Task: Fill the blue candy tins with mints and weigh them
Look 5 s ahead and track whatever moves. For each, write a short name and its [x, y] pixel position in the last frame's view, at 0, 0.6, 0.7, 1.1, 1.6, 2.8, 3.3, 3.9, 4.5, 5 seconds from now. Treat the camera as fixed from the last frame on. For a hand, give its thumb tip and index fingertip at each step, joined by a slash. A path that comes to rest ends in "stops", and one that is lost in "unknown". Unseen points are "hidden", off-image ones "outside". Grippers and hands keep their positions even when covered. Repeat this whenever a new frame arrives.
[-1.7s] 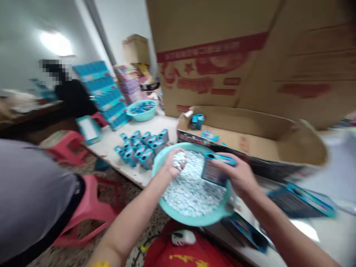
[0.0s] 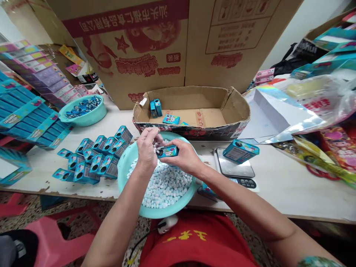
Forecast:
blue candy tin: [167, 152] [174, 151] [183, 145] [178, 147] [178, 154] [168, 156] [173, 154] [204, 151] [306, 183] [302, 186]
blue candy tin: [240, 151] [240, 151] [240, 151] [240, 151] [240, 151] [240, 151] [240, 151] [240, 151] [240, 151] [228, 149]
left hand: [158, 128]/[158, 133] [150, 127]/[152, 130] [168, 144]/[165, 142] unknown
right hand: [160, 160]/[164, 148] [167, 156]/[171, 144] [174, 150]/[180, 138] [172, 150]/[180, 140] [172, 161]/[179, 149] [162, 162]/[164, 152] [168, 159]/[170, 148] [202, 159]/[204, 145] [305, 181]/[320, 181] [235, 153]/[236, 142]

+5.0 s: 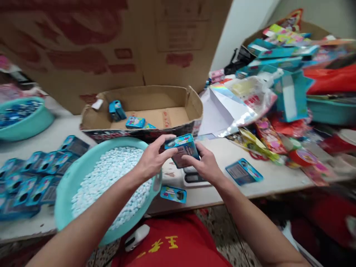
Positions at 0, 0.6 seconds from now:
blue candy tin: [182, 151] [144, 151]
left hand: [174, 147]/[176, 138] [110, 154]/[119, 149]
right hand: [182, 156]/[185, 144] [136, 164]/[137, 151]

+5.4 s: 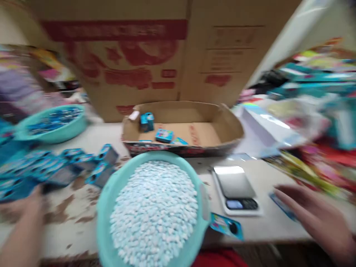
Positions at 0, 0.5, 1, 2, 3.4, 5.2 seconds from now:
blue candy tin: [285, 204] [285, 204] [236, 171] [246, 172] [184, 167] [66, 200]
right hand: [277, 186]/[280, 184] [319, 211]/[345, 206] [257, 177]/[259, 168] [299, 202]/[299, 199] [191, 177]/[188, 166] [238, 236]/[235, 213]

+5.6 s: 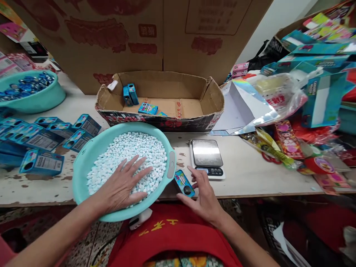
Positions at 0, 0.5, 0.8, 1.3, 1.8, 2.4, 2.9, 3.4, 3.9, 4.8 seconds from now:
blue candy tin: [184, 184] [184, 185] [192, 189] [167, 168] [139, 159] [136, 161] [138, 159] [147, 156] [150, 149] [136, 152]
left hand: [144, 192]/[152, 170] [141, 161]/[143, 152] [142, 159]/[139, 156] [109, 147]/[112, 152] [98, 130]/[103, 138] [107, 131]/[109, 135] [106, 129]/[112, 137] [114, 133]/[119, 138] [144, 163]/[141, 160] [108, 126]/[107, 134]
right hand: [183, 194]/[188, 168] [182, 206]/[176, 169] [188, 209]/[187, 173] [168, 165]/[167, 154] [125, 170]/[132, 156] [126, 170]/[132, 156] [128, 170]/[133, 155] [140, 162]/[148, 148] [147, 154]/[154, 142] [128, 163]/[134, 151]

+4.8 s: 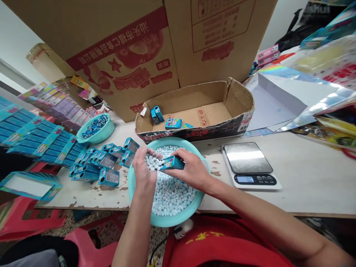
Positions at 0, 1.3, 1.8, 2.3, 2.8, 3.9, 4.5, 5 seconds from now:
blue candy tin: [171, 163] [175, 169] [238, 148] [255, 147] [255, 147] [181, 159] [172, 165] [222, 152]
left hand: [150, 145]/[149, 151] [157, 143]/[156, 151] [169, 177]/[167, 170] [171, 171]/[167, 172] [152, 153]/[159, 158] [148, 137]/[152, 145] [148, 141]/[152, 151] [166, 174]/[161, 166]
right hand: [167, 173]/[170, 162] [171, 177]/[172, 164] [238, 153]/[245, 141] [296, 146]/[294, 139] [305, 152]/[303, 150] [180, 166]/[180, 155] [170, 173]/[171, 163] [217, 159]/[222, 146]

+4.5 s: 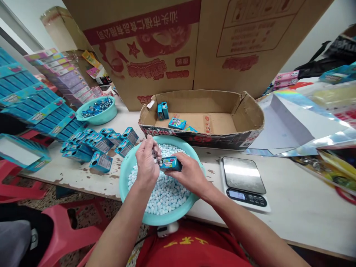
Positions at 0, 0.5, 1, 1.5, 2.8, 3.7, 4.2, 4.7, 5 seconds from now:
blue candy tin: [170, 164] [223, 163] [253, 168] [253, 168] [171, 173] [111, 161] stops
blue candy tin: [191, 129] [191, 129] [191, 129] [191, 129] [191, 129] [189, 128] [222, 152] [185, 169] [170, 167]
left hand: [153, 135]/[155, 146] [162, 172]/[158, 163] [161, 177]/[157, 169] [162, 180]/[159, 173] [167, 181]/[167, 161] unknown
right hand: [167, 172]/[169, 162] [218, 169]/[225, 158] [287, 174]/[288, 166] [304, 191]/[306, 191] [176, 180]/[176, 166] [192, 131]/[192, 123] [228, 158]/[210, 143] [185, 169]/[185, 159] [163, 176]/[167, 166]

